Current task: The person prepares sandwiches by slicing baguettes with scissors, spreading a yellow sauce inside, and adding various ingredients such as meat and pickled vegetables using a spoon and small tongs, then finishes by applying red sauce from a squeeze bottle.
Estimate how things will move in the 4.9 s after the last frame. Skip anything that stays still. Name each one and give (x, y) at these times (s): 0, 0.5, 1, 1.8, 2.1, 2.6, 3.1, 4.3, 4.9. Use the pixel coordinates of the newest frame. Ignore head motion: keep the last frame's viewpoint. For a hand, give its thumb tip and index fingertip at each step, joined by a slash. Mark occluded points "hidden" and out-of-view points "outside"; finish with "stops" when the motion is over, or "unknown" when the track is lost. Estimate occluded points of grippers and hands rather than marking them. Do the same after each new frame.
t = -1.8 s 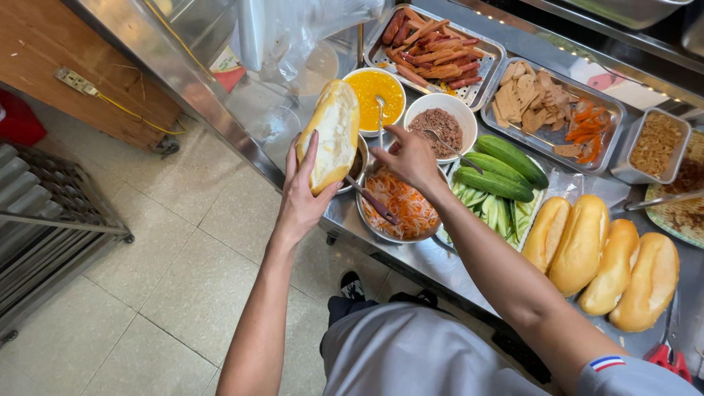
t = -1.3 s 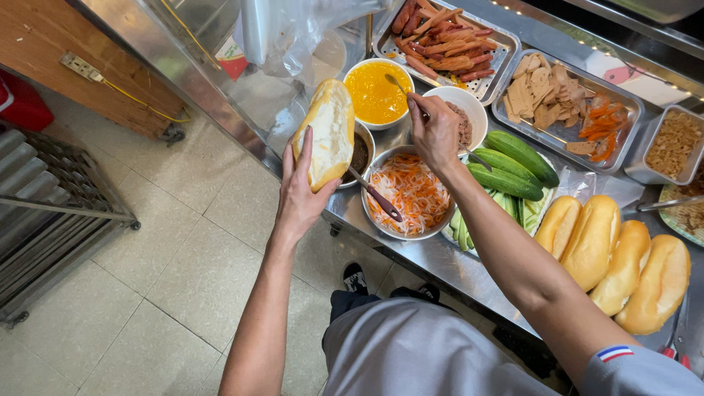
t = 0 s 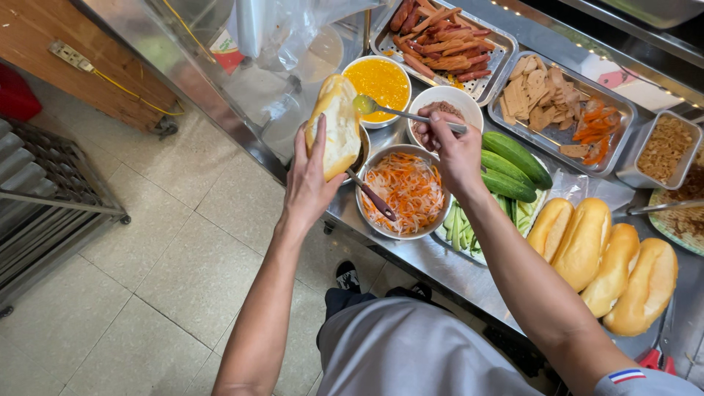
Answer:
split baguette: (336, 126) (365, 102) (373, 113) (363, 114) (380, 114) (375, 119) (379, 120) (418, 112) (389, 115)
metal sauce spoon: (407, 116) (394, 170) (415, 114) (383, 118) stops
metal pâté spoon: (458, 149) (458, 149) hidden hidden (452, 133) (437, 135) (446, 137) (484, 116) (466, 131)
left hand: (344, 177)/(318, 113) (356, 167)/(354, 102) (369, 172)/(357, 108) (369, 168)/(339, 105) (385, 163)/(358, 102) (376, 162)/(357, 105) (384, 166)/(359, 103) (397, 175)/(407, 109) (385, 172)/(371, 102)
right hand: (434, 115)/(421, 114) (417, 187)/(406, 178) (420, 129)/(412, 118) (413, 145)/(421, 120) (457, 144)/(463, 127) (439, 142)/(435, 136) (464, 141)/(451, 138) (498, 114)/(486, 111) (478, 135)/(469, 131)

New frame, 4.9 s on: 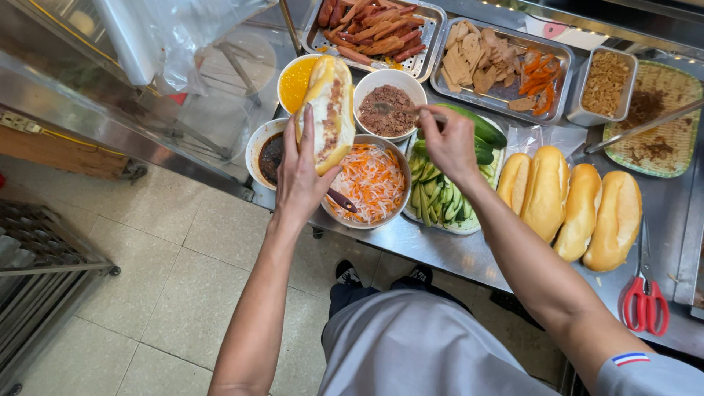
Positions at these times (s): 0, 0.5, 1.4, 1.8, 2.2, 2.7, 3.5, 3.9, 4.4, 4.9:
split baguette: (328, 113) (318, 118) (337, 113) (313, 99) (373, 92) (571, 175) outside outside (699, 267) outside
metal pâté spoon: (407, 112) (385, 120) (377, 118) (388, 118) (416, 134) stops
left hand: (341, 170)/(305, 105) (340, 165)/(290, 106) (344, 167)/(319, 104) (326, 157)/(293, 90) (372, 135)/(349, 82) (536, 205)/(551, 150) outside (684, 318)/outside (661, 318)/(682, 249) (675, 323)/(685, 249)
right hand: (424, 113)/(415, 111) (392, 124)/(389, 119) (401, 136)/(392, 127) (417, 145)/(407, 133) (429, 144)/(434, 129) outside outside outside outside outside

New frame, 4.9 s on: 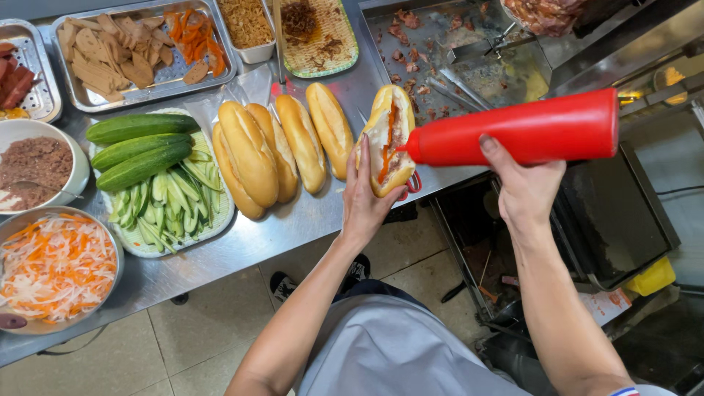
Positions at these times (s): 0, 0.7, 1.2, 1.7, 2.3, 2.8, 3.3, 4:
split baguette: (389, 140) (438, 105) (367, 53) outside hidden hidden hidden hidden
red squeeze bottle: (512, 132) (547, 115) (562, 127) stops
left hand: (405, 189)/(361, 134) (444, 166)/(406, 85) (390, 117)/(325, 27) unknown
right hand: (484, 140)/(507, 124) (541, 117)/(515, 113) (477, 117)/(463, 115) outside unknown

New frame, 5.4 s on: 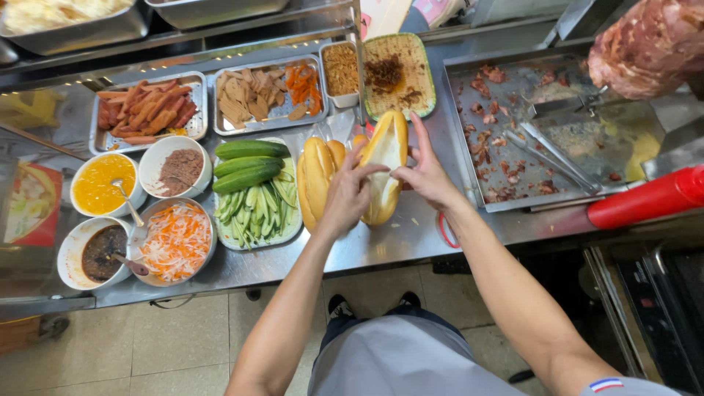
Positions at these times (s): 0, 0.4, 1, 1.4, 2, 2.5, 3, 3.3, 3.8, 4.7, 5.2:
split baguette: (384, 167) (376, 163) (166, 207) (24, 232) outside outside outside outside outside outside outside
metal sauce spoon: (128, 201) (128, 201) (128, 201) (128, 201) (128, 201) (97, 178) (108, 191) (112, 182) (53, 207) (42, 257) (83, 189)
left hand: (368, 179)/(384, 153) (369, 194)/(366, 148) (200, 217)/(172, 172) (94, 245)/(50, 217) (59, 276)/outside (69, 273)/outside (70, 274)/outside (74, 271)/outside (87, 251)/outside (66, 257)/outside (84, 244)/outside
right hand: (397, 172)/(414, 116) (383, 173)/(381, 125) (223, 196)/(209, 136) (114, 212)/(101, 157) (131, 218)/(124, 189) (100, 177)/(101, 173) (119, 181)/(120, 181) (133, 164)/(130, 168) (96, 212)/(79, 211) (112, 249)/(89, 254) (124, 199)/(123, 178)

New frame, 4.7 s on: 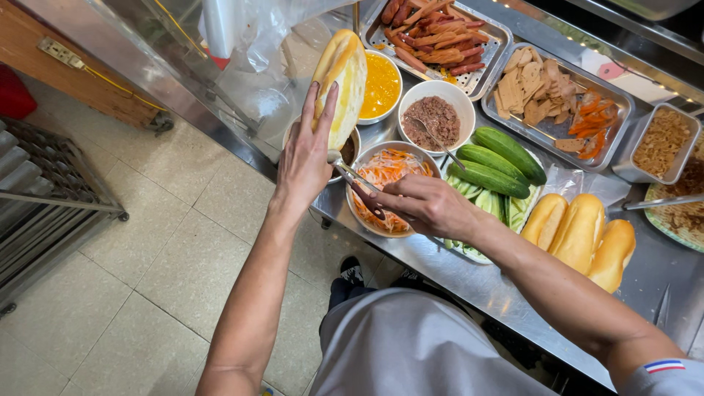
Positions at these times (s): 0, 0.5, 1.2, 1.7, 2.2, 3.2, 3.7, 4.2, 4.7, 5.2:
split baguette: (339, 91) (347, 110) (368, 114) (371, 114) (401, 109) (410, 113) (424, 117) (416, 104) (402, 90) (404, 106)
metal sauce spoon: (361, 180) (388, 115) (376, 112) stops
metal pâté spoon: (438, 143) (436, 134) (435, 122) (441, 139) (434, 110) (484, 91) (518, 92) (447, 117) (441, 168) (486, 118)
left hand: (319, 159)/(330, 86) (356, 169)/(327, 92) (372, 169)/(349, 95) (372, 166)/(356, 93) (391, 166)/(396, 88) (385, 176)/(401, 94) (399, 183)/(416, 97) (400, 171)/(405, 78) (381, 155)/(394, 63) (362, 159)/(400, 100)
right hand: (394, 202)/(376, 194) (391, 138)/(399, 116) (439, 130)/(436, 124) (451, 145)/(441, 141) (443, 135)/(436, 125) (497, 94)/(488, 87) (548, 97)/(534, 94) (453, 155)/(448, 139) (456, 192)/(448, 181) (520, 117)/(506, 118)

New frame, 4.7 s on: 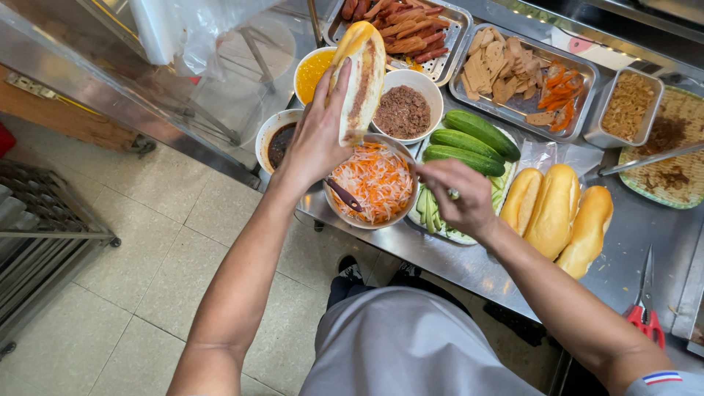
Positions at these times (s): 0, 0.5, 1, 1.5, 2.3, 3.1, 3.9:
split baguette: (357, 82) (362, 98) (422, 108) (647, 230) outside (702, 297) outside
metal pâté spoon: (401, 154) (444, 100) (443, 135) stops
left hand: (348, 149)/(343, 57) (329, 155)/(355, 92) (414, 177)/(403, 84) (591, 280)/(647, 207) (667, 352)/outside (658, 351)/(692, 266) outside
right hand: (422, 177)/(412, 166) (480, 96)/(467, 98) (459, 142)/(468, 125) outside outside outside outside

